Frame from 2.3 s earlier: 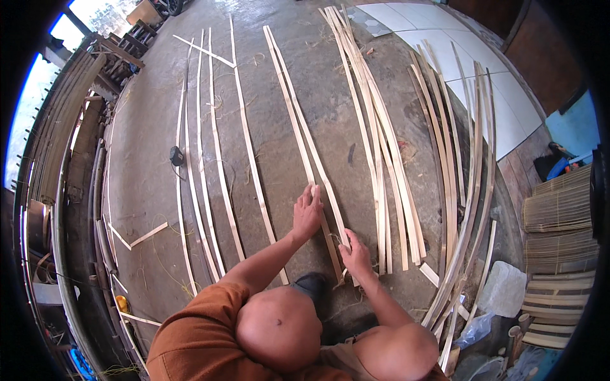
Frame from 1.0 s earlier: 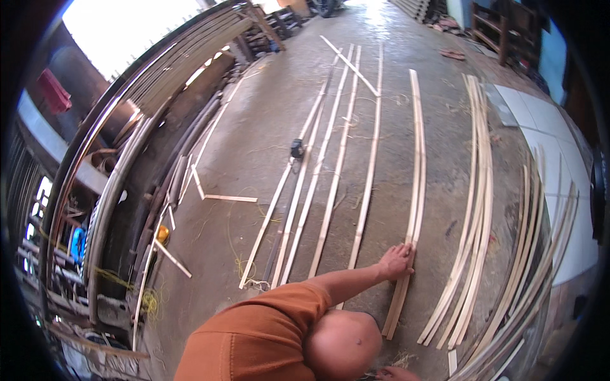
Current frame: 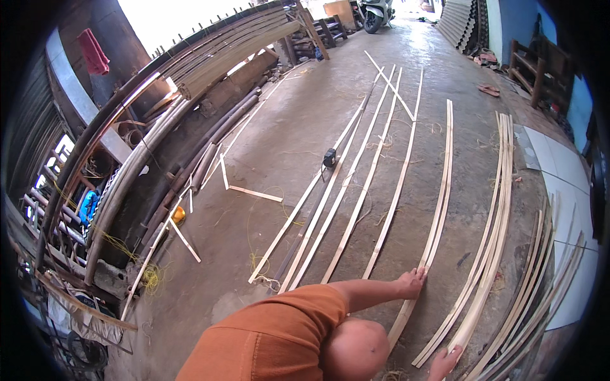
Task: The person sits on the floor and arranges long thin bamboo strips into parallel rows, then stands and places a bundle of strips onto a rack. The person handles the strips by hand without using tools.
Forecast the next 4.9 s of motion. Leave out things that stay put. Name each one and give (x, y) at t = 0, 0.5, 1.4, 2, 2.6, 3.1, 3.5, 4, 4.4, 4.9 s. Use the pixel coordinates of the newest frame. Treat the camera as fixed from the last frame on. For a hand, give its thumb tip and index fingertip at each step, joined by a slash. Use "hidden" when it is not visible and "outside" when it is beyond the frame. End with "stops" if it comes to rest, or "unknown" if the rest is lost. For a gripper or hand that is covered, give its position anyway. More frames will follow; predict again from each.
long pale bamboo strip: (498, 233) (473, 226) (451, 234) (446, 242) stops
long pale bamboo strip: hidden hidden hidden hidden (493, 261) (448, 239) (446, 240) (452, 240) (447, 244) (447, 244)
long pale bamboo strip: hidden hidden (491, 263) (491, 263) (491, 263) (491, 263) (491, 263) (491, 263) (490, 263) (463, 248)
left hand: (415, 292)/(424, 273) (415, 293)/(425, 273) (410, 296)/(419, 275) (409, 295)/(423, 284) (409, 294)/(421, 284) (409, 295)/(422, 285) (414, 300)/(422, 284) (415, 301)/(432, 292) (412, 300)/(428, 294) (418, 304)/(426, 290)
right hand: (445, 345)/(455, 344) (416, 340)/(418, 339) (411, 328)/(419, 321) (409, 335)/(417, 331) (439, 346)/(448, 344) (406, 335)/(412, 331) (407, 337)/(413, 333) (414, 335)/(420, 328) (430, 345)/(436, 345) (409, 339)/(418, 331)

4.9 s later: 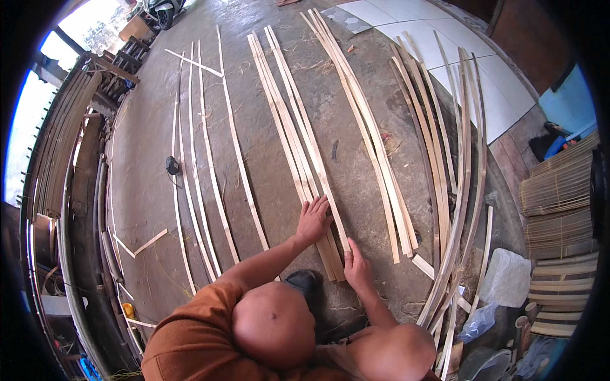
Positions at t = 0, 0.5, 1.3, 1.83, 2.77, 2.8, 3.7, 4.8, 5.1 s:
long pale bamboo strip: (289, 154) (289, 154) (289, 154) (289, 154) (277, 159) (277, 159) (282, 157) stops
long pale bamboo strip: hidden hidden hidden hidden (366, 138) (366, 138) (368, 139) (308, 151) (314, 150)
left hand: (331, 218)/(328, 201) (333, 220)/(333, 203) (320, 215)/(315, 197) (319, 214)/(313, 197) (294, 202)/(289, 193) (295, 203)/(291, 194) (310, 209)/(304, 189) (329, 216)/(323, 199) (332, 217)/(323, 199)
right hand: (348, 252)/(351, 239) (347, 248)/(348, 234) (337, 254)/(344, 251) (333, 253)/(339, 250) (312, 252)/(313, 240) (312, 252)/(313, 240) (381, 230)/(388, 227) (347, 248)/(349, 237) (348, 247)/(350, 236)

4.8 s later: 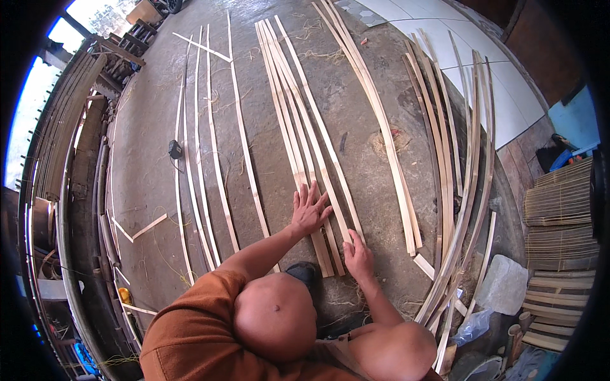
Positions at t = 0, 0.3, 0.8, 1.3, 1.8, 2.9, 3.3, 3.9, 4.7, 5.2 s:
long pale bamboo strip: hidden hidden hidden hidden hidden (387, 128) (337, 135) (334, 138) (284, 139) (276, 142)
left hand: (332, 209)/(327, 191) (335, 210)/(328, 190) (336, 212)/(324, 189) (336, 212)/(324, 189) (333, 212)/(323, 189) (332, 209)/(332, 191) (338, 211)/(333, 192) (336, 210)/(331, 189) (318, 208)/(316, 185) (289, 191)/(287, 182)
right hand: (349, 243)/(352, 231) (350, 242)/(353, 230) (352, 237)/(354, 226) (351, 239)/(353, 228) (345, 242)/(347, 230) (404, 230)/(415, 223) (363, 242)/(367, 234) (363, 239)/(365, 224) (328, 255)/(329, 241) (315, 255)/(317, 243)

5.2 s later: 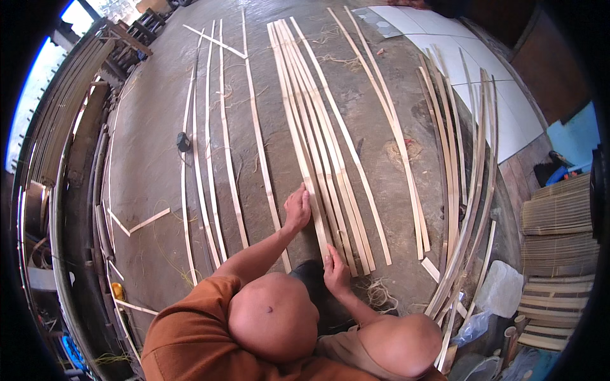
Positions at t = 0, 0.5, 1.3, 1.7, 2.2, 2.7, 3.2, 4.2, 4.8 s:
long pale bamboo strip: (399, 133) (399, 133) (399, 133) (399, 133) (399, 133) (396, 125) (342, 138) (328, 144) (299, 152)
left hand: (305, 193)/(301, 183) (315, 197)/(305, 182) (314, 198)/(304, 182) (307, 191)/(303, 187) (308, 193)/(300, 187) (353, 205)/(342, 183) (353, 210)/(346, 189) (349, 204)/(343, 182) (301, 189)/(294, 181)
right hand: (329, 257)/(330, 245) (330, 256)/(330, 244) (335, 258)/(333, 244) (327, 260)/(330, 249) (365, 241)/(369, 234) (413, 234)/(418, 228) (369, 240)/(371, 228) (356, 249)/(359, 236) (320, 258)/(323, 245)

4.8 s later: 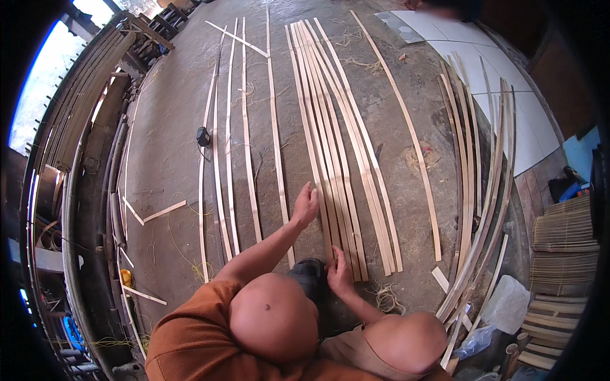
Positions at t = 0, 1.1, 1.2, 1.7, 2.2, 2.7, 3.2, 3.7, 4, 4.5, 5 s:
long pale bamboo strip: (413, 133) (413, 133) (413, 133) (414, 133) (372, 147) (342, 135) (336, 133) (332, 129) (341, 147) (342, 152) (336, 152)
left hand: (312, 190)/(306, 181) (314, 194)/(310, 185) (316, 193)/(312, 185) (315, 191)/(308, 185) (360, 217)/(350, 194) (353, 222)/(348, 197) (355, 218)/(350, 196) (354, 218)/(352, 198) (356, 218)/(352, 198) (351, 218)/(347, 197) (354, 218)/(340, 195)
right hand: (329, 260)/(332, 247) (329, 261)/(330, 245) (331, 260)/(333, 244) (434, 235)/(442, 229) (381, 250)/(384, 243) (366, 251)/(367, 246) (368, 251)/(371, 243) (368, 249)/(370, 239) (370, 252)/(371, 242) (365, 252)/(367, 241) (359, 254)/(361, 244)

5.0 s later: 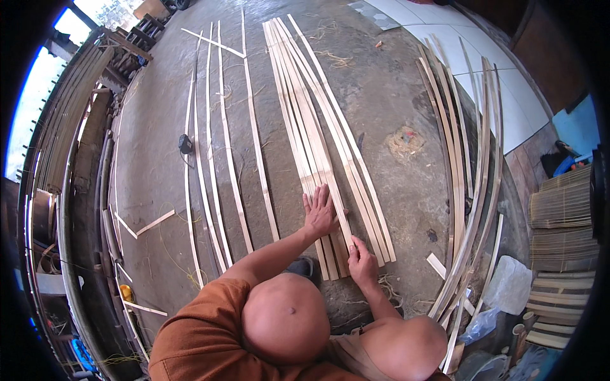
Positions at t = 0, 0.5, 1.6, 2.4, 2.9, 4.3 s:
long pale bamboo strip: (321, 146) (317, 145) (320, 149) (309, 143) stops
long pale bamboo strip: hidden hidden (338, 147) (334, 129) (333, 131) (328, 151)
right hand: (353, 248)/(354, 238) (350, 248)/(351, 237) (348, 243)/(349, 234) (365, 238)/(370, 228) (364, 239)/(366, 228) (354, 244)/(357, 234)

